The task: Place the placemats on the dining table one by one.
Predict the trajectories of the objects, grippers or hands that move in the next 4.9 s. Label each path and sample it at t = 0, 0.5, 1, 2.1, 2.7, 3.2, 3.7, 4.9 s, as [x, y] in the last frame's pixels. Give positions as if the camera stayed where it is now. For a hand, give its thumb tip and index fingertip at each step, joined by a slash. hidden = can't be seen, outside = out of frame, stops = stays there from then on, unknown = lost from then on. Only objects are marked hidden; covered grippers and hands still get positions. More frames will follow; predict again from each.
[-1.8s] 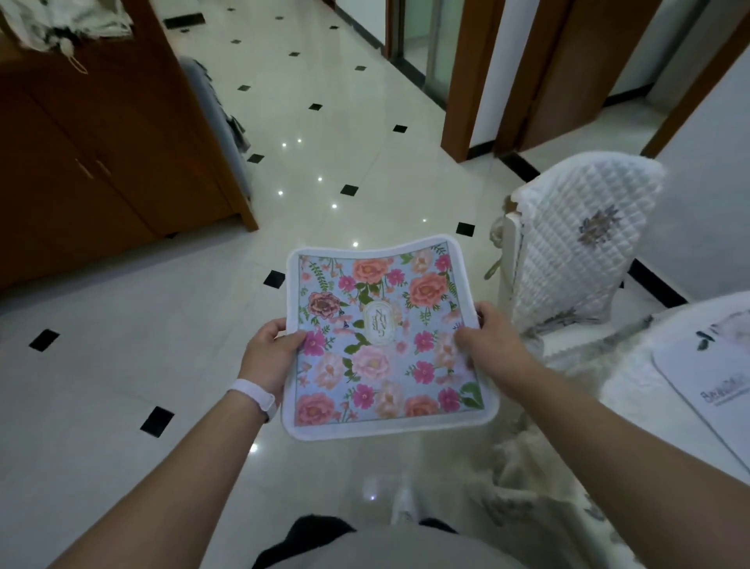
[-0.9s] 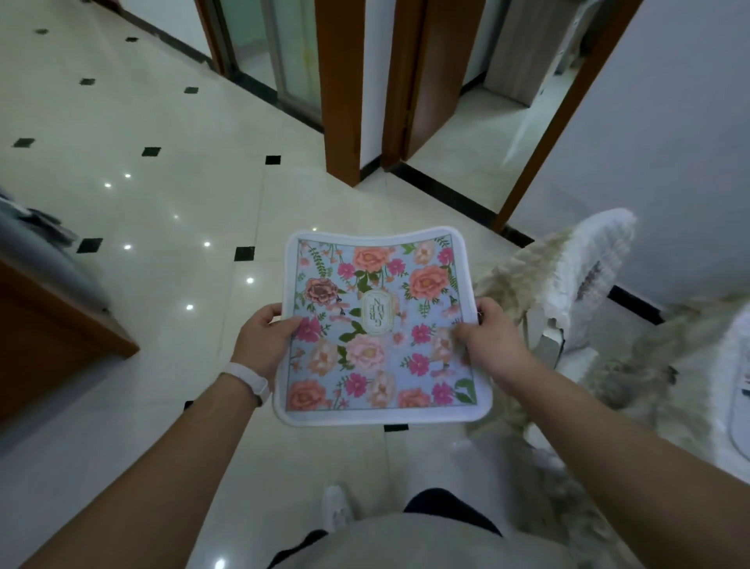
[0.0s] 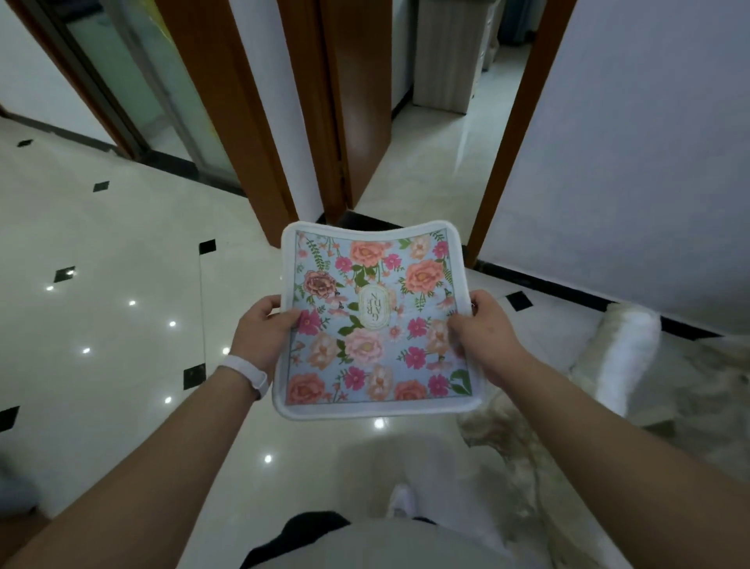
blue placemat with roses: [375, 320] [439, 231] [493, 173] outside outside outside outside outside
left hand: [304, 310]/[301, 305] [388, 212]/[387, 208] [456, 150]/[457, 148] [728, 135]/[726, 134] outside outside outside outside
right hand: [449, 313]/[454, 304] [499, 239]/[505, 233] [537, 189]/[546, 186] outside outside outside outside outside

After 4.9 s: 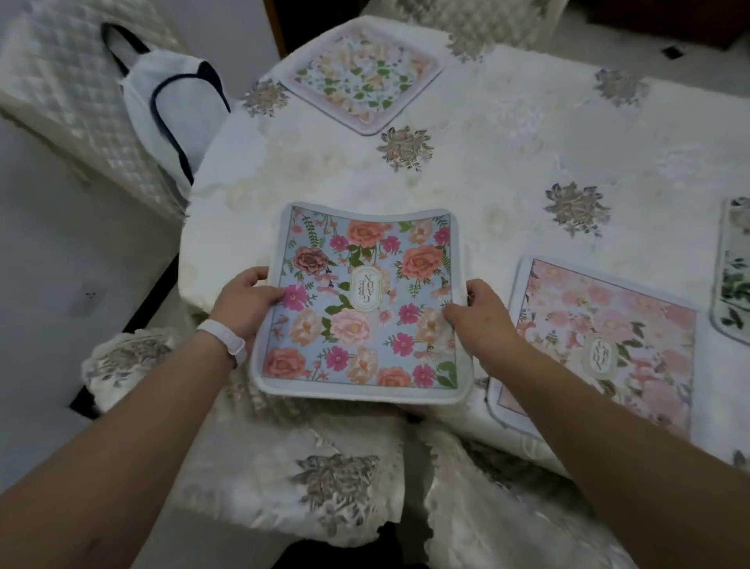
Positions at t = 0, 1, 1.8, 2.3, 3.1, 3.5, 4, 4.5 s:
blue placemat with roses: [364, 302] [350, 277] stops
left hand: [287, 291]/[285, 281] [284, 245]/[283, 241] [320, 285]/[321, 259] [361, 232]/[367, 206] [311, 253]/[297, 223] [336, 307]/[340, 278] [301, 312]/[294, 271] [350, 267]/[351, 238]
right hand: [445, 303]/[448, 293] [415, 293]/[421, 287] [382, 303]/[398, 273] [364, 240]/[376, 212] [407, 252]/[431, 229] [340, 309]/[352, 279] [359, 331]/[391, 293] [360, 272]/[377, 242]

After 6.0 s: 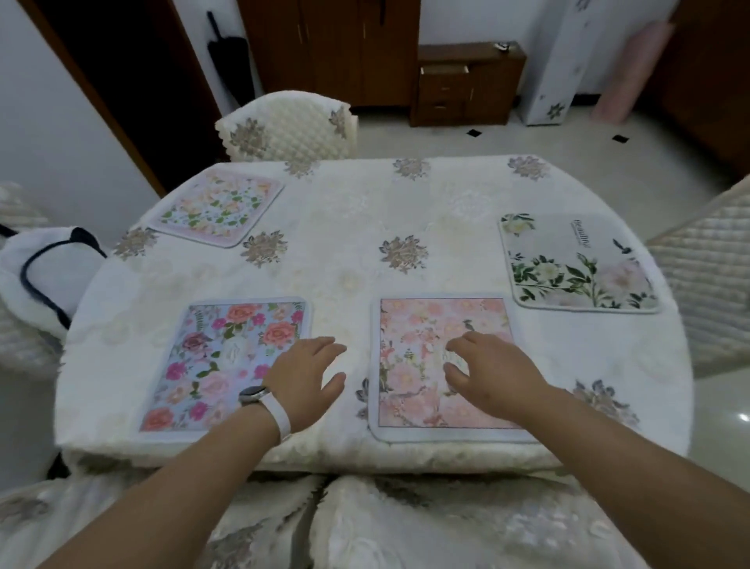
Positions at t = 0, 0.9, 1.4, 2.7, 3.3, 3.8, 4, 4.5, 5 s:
left hand: [342, 371]/[342, 343] [645, 369]/[640, 338] outside outside outside outside outside outside [727, 73]/[717, 67]
right hand: [444, 359]/[443, 340] [749, 388]/[732, 366] outside outside outside outside outside outside outside/[740, 58]

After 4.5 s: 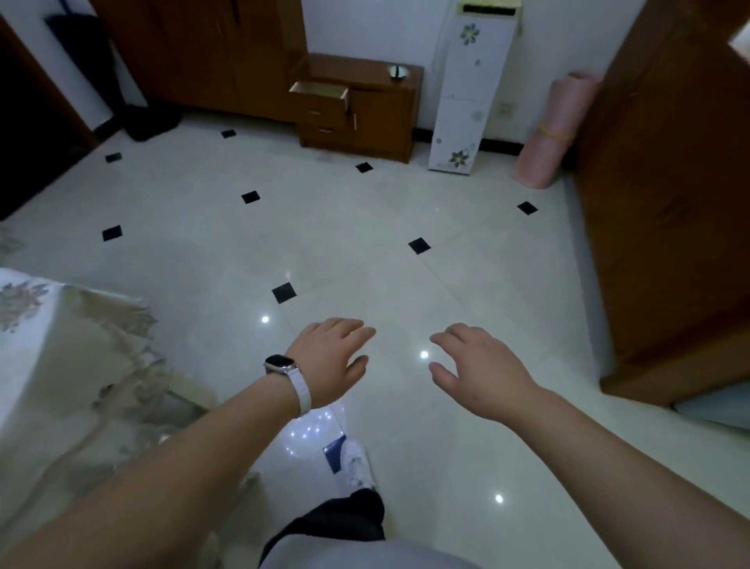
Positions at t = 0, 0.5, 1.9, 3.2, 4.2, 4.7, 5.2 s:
left hand: [364, 356]/[369, 328] [286, 234]/[288, 216] [149, 117]/[144, 109] outside outside outside outside
right hand: [431, 361]/[431, 334] [344, 220]/[345, 206] [172, 93]/[169, 93] outside outside outside outside

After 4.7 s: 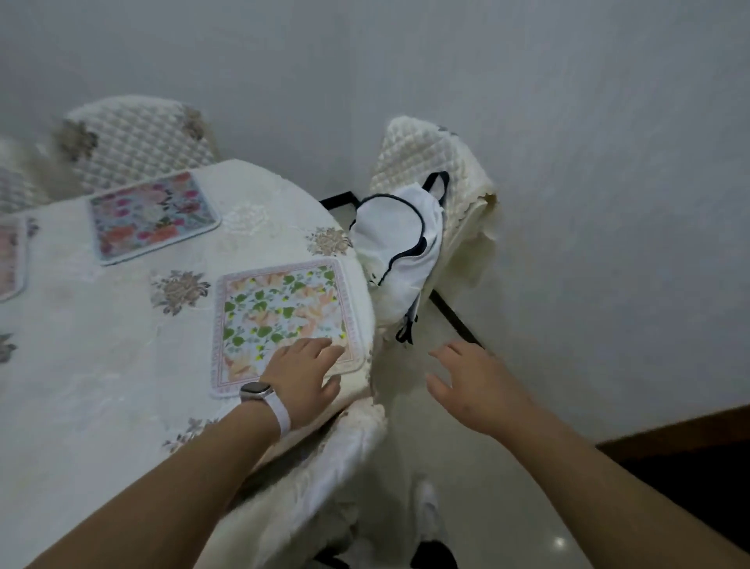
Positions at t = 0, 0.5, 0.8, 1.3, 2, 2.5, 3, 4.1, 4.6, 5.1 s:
placemat with lilies, green leaves and lettered border: [284, 321] [284, 321] [284, 321] [284, 321] [294, 315] [266, 318] [217, 378] [219, 371] stops
left hand: [338, 374]/[342, 345] [274, 380]/[258, 359] [252, 391]/[240, 391] [270, 380]/[266, 395] [275, 368]/[269, 368] [217, 361]/[213, 359] [141, 408]/[138, 406] [198, 391]/[188, 374] [203, 340]/[194, 320] [166, 362]/[138, 349]
right hand: [427, 369]/[428, 346] [361, 313]/[352, 297] [325, 310]/[319, 296] [305, 289]/[305, 276] [301, 267]/[305, 262] [301, 277]/[304, 274] [289, 345]/[287, 344] [258, 374]/[255, 346] [209, 344]/[204, 320] [254, 311]/[263, 285]

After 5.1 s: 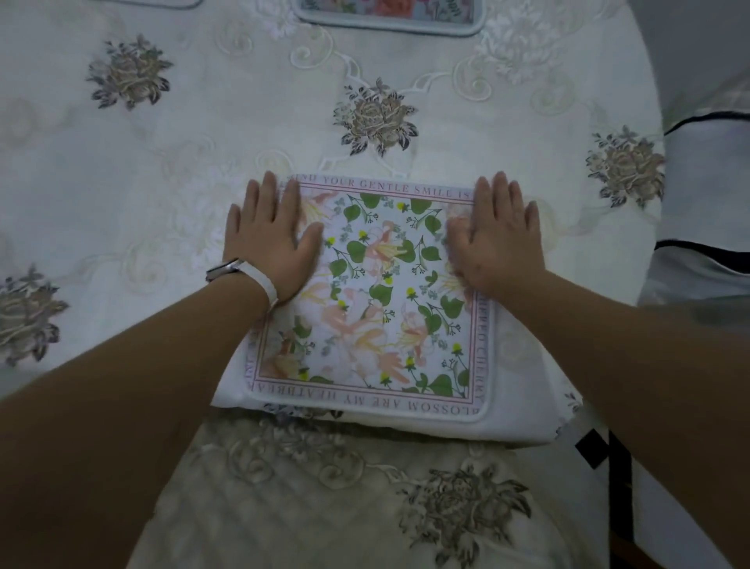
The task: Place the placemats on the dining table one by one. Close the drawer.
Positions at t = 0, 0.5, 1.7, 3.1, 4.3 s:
left hand: [315, 224]/[291, 181] [362, 327]/[361, 283] [280, 327]/[241, 273] outside unknown
right hand: [456, 219]/[485, 181] [373, 340]/[377, 294] [477, 336]/[512, 283] outside unknown

